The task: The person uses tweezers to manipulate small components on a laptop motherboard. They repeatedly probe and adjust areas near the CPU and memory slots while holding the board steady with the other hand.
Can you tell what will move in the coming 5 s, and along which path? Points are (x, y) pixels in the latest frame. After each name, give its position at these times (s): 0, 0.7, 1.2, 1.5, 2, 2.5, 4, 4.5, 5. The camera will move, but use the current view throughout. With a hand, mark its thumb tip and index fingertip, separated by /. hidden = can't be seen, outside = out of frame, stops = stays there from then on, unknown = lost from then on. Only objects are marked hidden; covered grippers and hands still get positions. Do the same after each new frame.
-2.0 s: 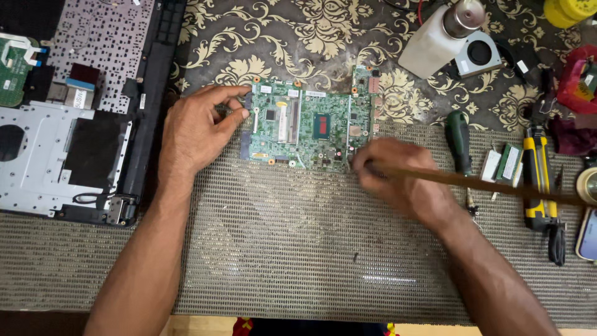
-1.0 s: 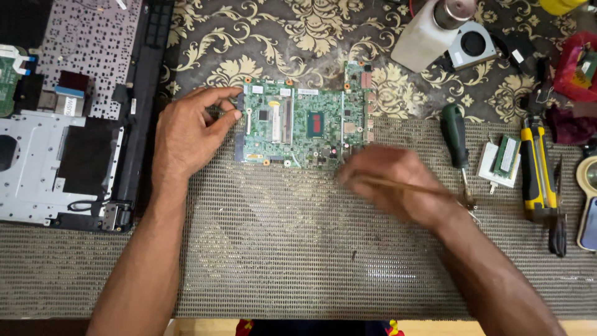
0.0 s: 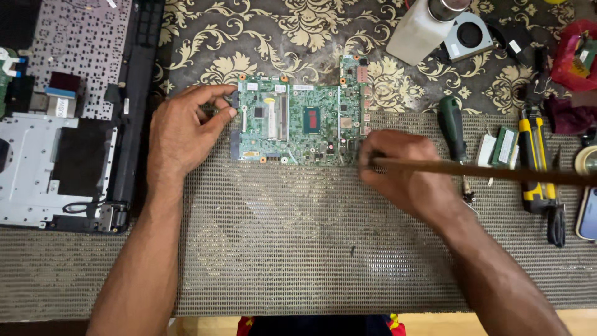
long wooden-handled brush: (478, 172) (534, 133) (554, 112) (542, 117) stops
metal tweezers: (446, 186) (446, 186) (446, 186) (446, 177) (446, 157) (443, 130) (416, 137) (415, 154) (413, 158)
right hand: (360, 169)/(361, 169) (457, 175)/(479, 141) (500, 182)/(515, 164) (451, 201)/(449, 176) (409, 173)/(396, 156) (408, 146)/(385, 133) (363, 162)/(361, 153) (360, 168)/(361, 163) (359, 172)/(361, 165)

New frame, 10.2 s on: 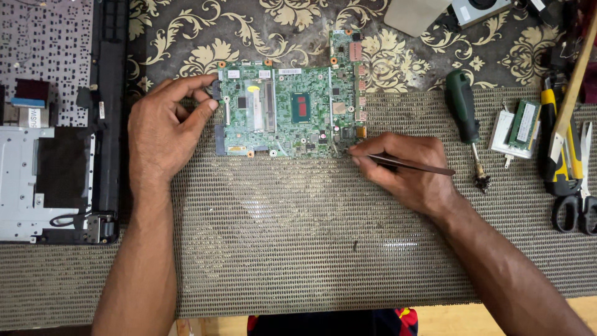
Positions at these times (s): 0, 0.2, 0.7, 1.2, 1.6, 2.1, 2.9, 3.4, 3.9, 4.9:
metal tweezers: (398, 161) (398, 162) (399, 160) (399, 158) (399, 154) (398, 151) (399, 150) (400, 149) (400, 149) (417, 124)
right hand: (355, 160)/(356, 151) (355, 159)/(359, 153) (355, 158)/(359, 151) (355, 160)/(358, 149) (354, 159)/(355, 149) (354, 157)/(354, 146) (354, 156)/(354, 147) (354, 156)/(355, 150) (354, 155)/(354, 146) (375, 136)/(372, 125)

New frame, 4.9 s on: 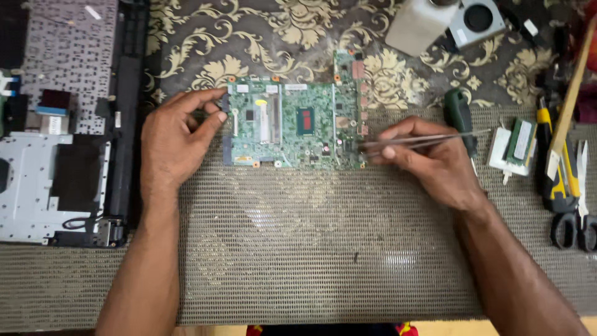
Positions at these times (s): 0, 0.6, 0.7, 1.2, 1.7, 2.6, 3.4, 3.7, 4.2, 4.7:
metal tweezers: (415, 140) (398, 139) (397, 140) (397, 144) stops
right hand: (375, 150)/(372, 140) (359, 162)/(359, 147) (358, 163)/(357, 148) (357, 165)/(357, 154) (355, 164)/(353, 155) (355, 164)/(355, 155) (355, 163)/(355, 154) (352, 164)/(351, 154) (353, 166)/(352, 157) (353, 169)/(352, 162)

